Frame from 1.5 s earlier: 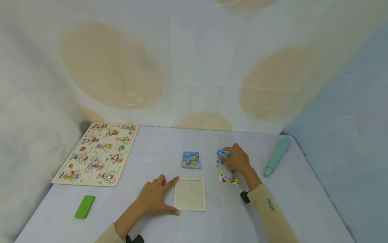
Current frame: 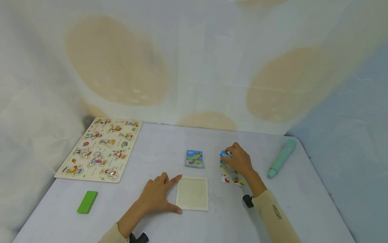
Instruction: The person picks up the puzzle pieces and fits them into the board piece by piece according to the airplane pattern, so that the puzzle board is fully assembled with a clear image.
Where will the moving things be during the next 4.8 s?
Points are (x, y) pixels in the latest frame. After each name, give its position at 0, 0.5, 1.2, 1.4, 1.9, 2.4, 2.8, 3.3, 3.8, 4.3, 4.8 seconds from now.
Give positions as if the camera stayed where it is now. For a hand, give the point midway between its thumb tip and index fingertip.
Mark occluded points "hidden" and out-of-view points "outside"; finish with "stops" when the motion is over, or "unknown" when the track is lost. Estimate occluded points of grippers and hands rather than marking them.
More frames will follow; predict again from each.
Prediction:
blue sky corner puzzle piece with cloud: (224, 155) (216, 163) (192, 181) (188, 184) (184, 185) stops
right hand: (224, 156) (216, 165) (191, 183) (187, 185) (185, 187) (185, 193) (185, 193) (195, 180) (218, 164) (231, 158) (235, 156)

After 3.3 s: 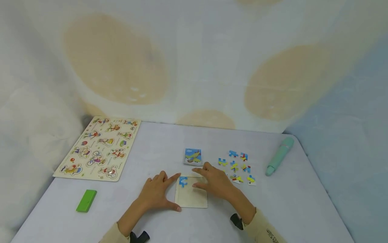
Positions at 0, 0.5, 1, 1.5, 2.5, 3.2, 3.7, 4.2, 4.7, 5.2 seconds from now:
blue sky edge puzzle piece: (233, 154) (233, 154) (233, 154) (234, 153) (234, 153) (225, 159) (218, 167) (202, 177) (194, 181) (191, 179)
right hand: (194, 179) (217, 162) (229, 156) (234, 154) (234, 155) (225, 160) (217, 169) (202, 179) (194, 182) (193, 181)

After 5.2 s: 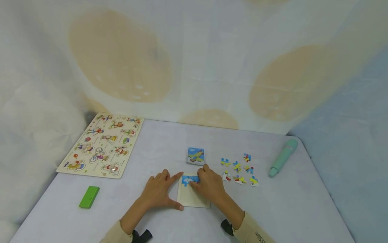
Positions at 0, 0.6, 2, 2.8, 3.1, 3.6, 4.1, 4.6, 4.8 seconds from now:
corner puzzle piece with red airplane tail: (247, 157) (247, 157) (247, 157) (249, 157) (250, 158) (249, 158) (249, 158) (239, 161) (235, 163)
right hand: (196, 180) (193, 189) (223, 170) (247, 158) (248, 158) (249, 159) (248, 159) (239, 163) (236, 166)

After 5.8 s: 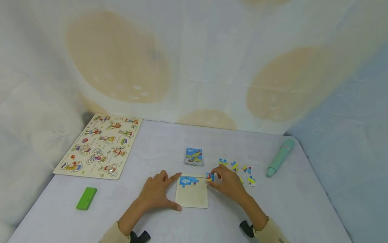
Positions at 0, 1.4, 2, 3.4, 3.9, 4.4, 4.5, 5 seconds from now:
corner puzzle piece with red airplane tail: (210, 177) (200, 181) stops
blue and yellow edge puzzle piece: (223, 162) (223, 162) (223, 162) (223, 162) (223, 162) (223, 162) (223, 163) (213, 170)
right hand: (210, 180) (201, 190) (206, 181) (224, 163) (225, 163) (224, 164) (223, 164) (213, 172)

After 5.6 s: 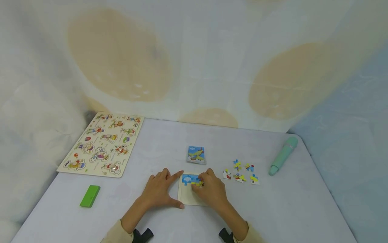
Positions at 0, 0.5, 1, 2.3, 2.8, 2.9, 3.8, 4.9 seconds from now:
blue and yellow edge puzzle piece: (196, 183) (188, 189) stops
right hand: (196, 183) (188, 188) (187, 187) (185, 197) (215, 182) (221, 179) (239, 165) (238, 165)

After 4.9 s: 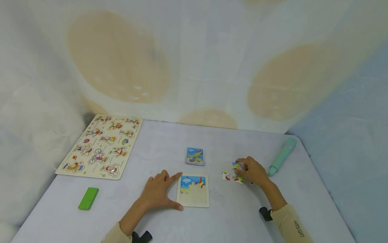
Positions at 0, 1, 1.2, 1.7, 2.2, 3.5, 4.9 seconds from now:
puzzle piece with yellow airplane body: (237, 166) (236, 168) (230, 170) (215, 178) (204, 187) (193, 189) (193, 189)
right hand: (237, 166) (236, 169) (231, 172) (215, 180) (204, 187) (194, 194) (228, 174)

